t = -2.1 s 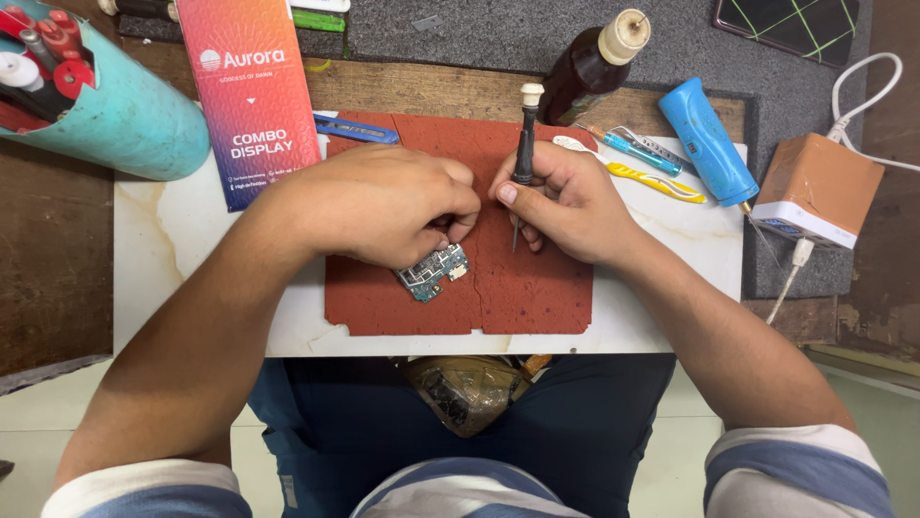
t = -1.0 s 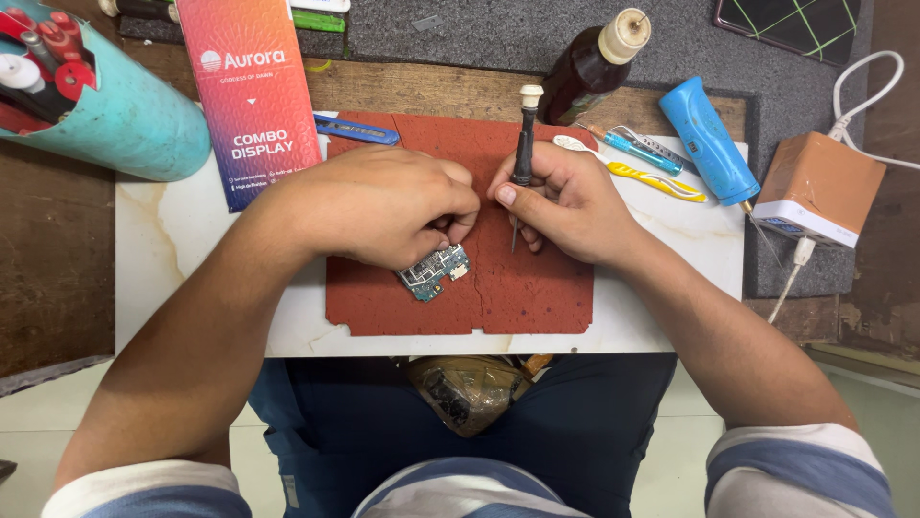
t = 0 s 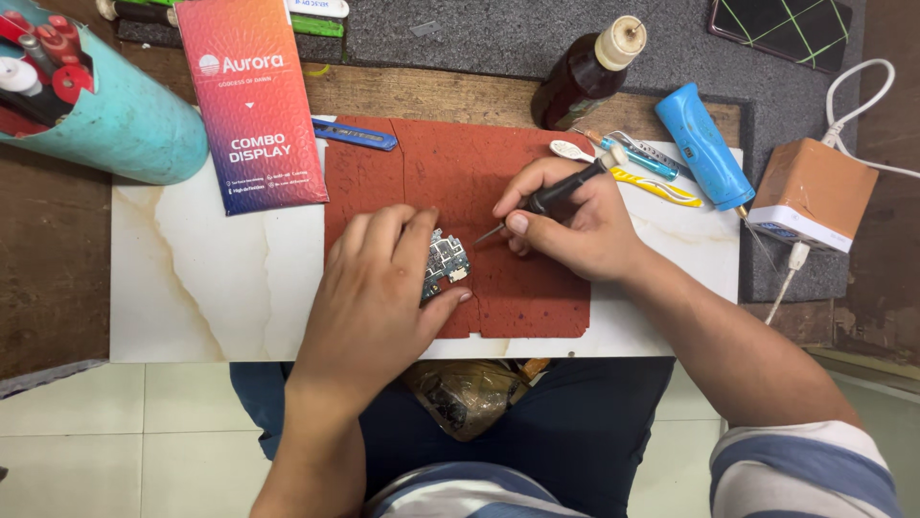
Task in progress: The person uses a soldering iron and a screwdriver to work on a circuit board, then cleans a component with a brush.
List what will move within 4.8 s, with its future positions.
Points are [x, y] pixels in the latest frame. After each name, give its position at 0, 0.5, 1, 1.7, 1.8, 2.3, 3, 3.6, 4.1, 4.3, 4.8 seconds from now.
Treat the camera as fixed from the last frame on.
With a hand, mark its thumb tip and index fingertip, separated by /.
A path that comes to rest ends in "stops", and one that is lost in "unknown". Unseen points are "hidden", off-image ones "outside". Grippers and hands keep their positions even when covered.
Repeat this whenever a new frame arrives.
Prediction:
small green circuit board: [441, 260] [444, 269] [460, 252] [466, 269] [453, 263] [431, 247] [421, 268] stops
black screwdriver with white cap: [549, 196] [548, 205] [545, 209] [564, 219] [571, 228] [583, 229] [576, 258] [576, 290] [572, 289] [571, 289] [567, 266]
left hand: [463, 294]/[434, 222] [463, 291]/[434, 231] [477, 274]/[463, 212] [500, 315]/[446, 214] [479, 299]/[438, 212] [430, 261]/[414, 220] [456, 269]/[423, 250] [464, 272]/[438, 254] [458, 267]/[438, 247] stops
right hand: [514, 219]/[508, 212] [511, 219]/[502, 211] [494, 238]/[489, 218] [512, 259]/[521, 227] [514, 264]/[524, 235] [539, 231]/[524, 230] [531, 274]/[520, 263] [522, 314]/[519, 285] [516, 312]/[513, 281] [513, 312]/[513, 281] [522, 290]/[511, 275]

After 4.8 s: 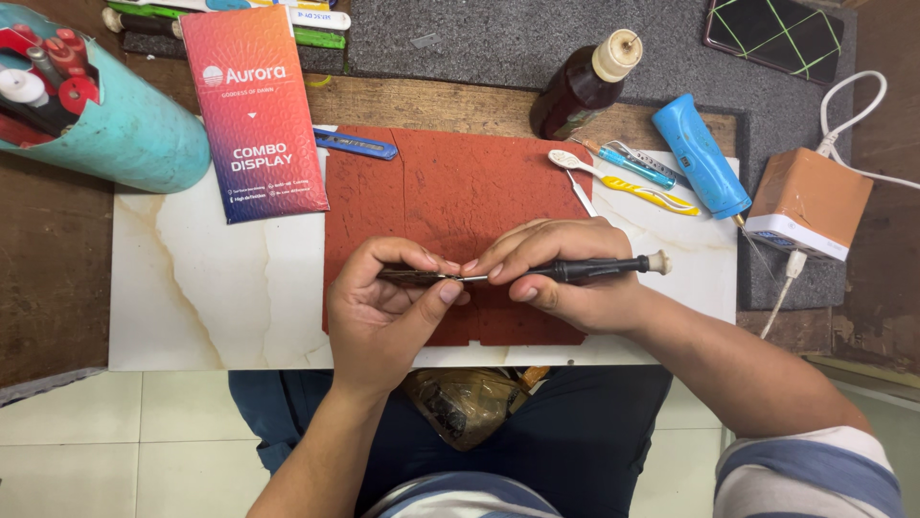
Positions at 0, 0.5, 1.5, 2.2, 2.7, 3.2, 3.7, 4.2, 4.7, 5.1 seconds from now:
small green circuit board: [421, 275] [412, 269] [404, 284] [433, 263] [454, 257] [454, 258] [426, 240] [429, 240] [439, 245] [439, 242]
black screwdriver with white cap: [563, 270] [562, 272] [559, 266] [542, 240] [549, 231] [553, 241] [541, 233] [542, 237] [527, 269] [525, 268]
left hand: [454, 276]/[434, 256] [446, 264]/[423, 244] [443, 281]/[400, 249] [463, 263]/[425, 220] [500, 323]/[422, 215] [489, 305]/[423, 226] [464, 277]/[396, 203] [469, 279]/[396, 203] [477, 275]/[410, 206] [461, 284]/[416, 210]
right hand: [519, 295]/[508, 280] [515, 292]/[502, 274] [515, 280]/[498, 275] [489, 256]/[488, 229] [501, 268]/[509, 232] [501, 276]/[510, 247] [495, 255]/[491, 234] [491, 260]/[488, 235] [485, 278]/[486, 256] [477, 272]/[482, 251]

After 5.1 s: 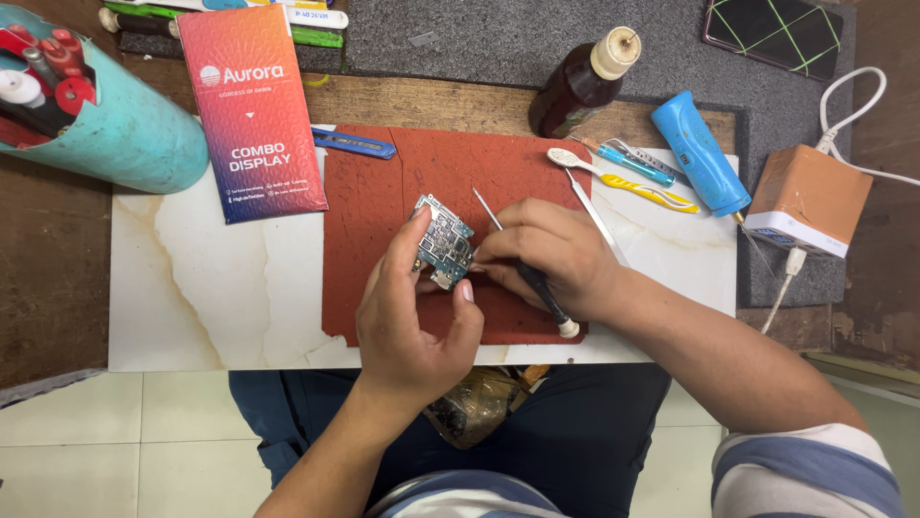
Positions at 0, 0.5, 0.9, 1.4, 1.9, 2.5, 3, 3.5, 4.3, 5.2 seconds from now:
small green circuit board: [441, 242] [399, 228] [404, 235] [419, 224] stops
black screwdriver with white cap: [528, 268] [508, 245] [510, 243] [546, 208] [539, 213] [539, 213] [537, 213] [534, 212] [532, 211] [563, 197]
left hand: [463, 283]/[418, 209] [442, 274]/[422, 216] [410, 292]/[408, 223] [410, 253]/[418, 185] [409, 255]/[408, 192] [417, 257]/[417, 196] [432, 243]/[425, 197] [433, 241]/[426, 205] stops
right hand: [479, 271]/[484, 250] [466, 247]/[468, 229] [470, 244]/[468, 222] [509, 203]/[495, 191] [502, 227]/[497, 212] [499, 228]/[496, 212] [496, 224]/[490, 207] [494, 222]/[487, 204] [490, 222]/[482, 205] [513, 200]/[514, 187]

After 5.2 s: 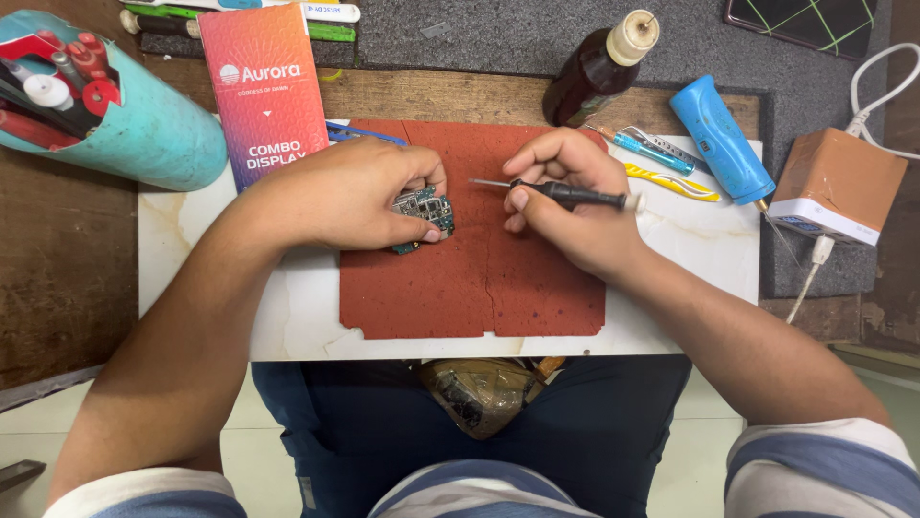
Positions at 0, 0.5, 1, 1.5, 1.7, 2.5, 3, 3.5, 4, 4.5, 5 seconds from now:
small green circuit board: [423, 216] [424, 217] [440, 233] [461, 228] [461, 228] [435, 233] [439, 228] [435, 214] [435, 225] stops
black screwdriver with white cap: [556, 191] [511, 200] [512, 194] [520, 185] stops
yellow and white toothbrush: [643, 174] [643, 174] [643, 174] [643, 174] [643, 174] [602, 155] [636, 163] [494, 229] [489, 234] [496, 240] [489, 235]
left hand: [434, 240]/[429, 201] [435, 236]/[436, 203] [449, 250]/[450, 234] [465, 249]/[472, 232] [465, 250]/[472, 233] [434, 263]/[444, 225] [434, 249]/[448, 215] [422, 257]/[455, 194] [416, 261]/[441, 206] [412, 262]/[435, 204] [417, 256]/[427, 200]
right hand: [513, 195]/[514, 181] [522, 197]/[488, 172] [501, 224]/[489, 188] [485, 270]/[486, 228] [484, 271]/[484, 228] [621, 132]/[630, 143] [603, 168]/[612, 152] [516, 246]/[512, 229] [517, 247]/[494, 221] [505, 256]/[495, 227] [504, 251]/[497, 230]

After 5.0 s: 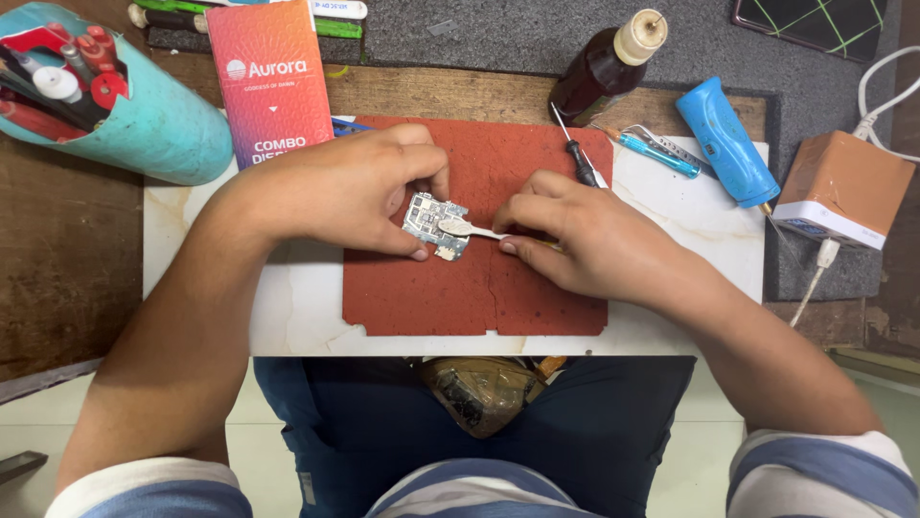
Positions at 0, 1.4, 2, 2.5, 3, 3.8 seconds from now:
yellow and white toothbrush: [494, 235] [485, 204] [478, 215] [477, 204] [483, 214] [476, 205]
left hand: [422, 255]/[433, 199] [418, 249]/[419, 188] stops
right hand: [509, 252]/[503, 229] [535, 238]/[498, 220] [532, 237]/[497, 220] [535, 232]/[494, 213] [533, 235]/[498, 218] [527, 230]/[483, 213]

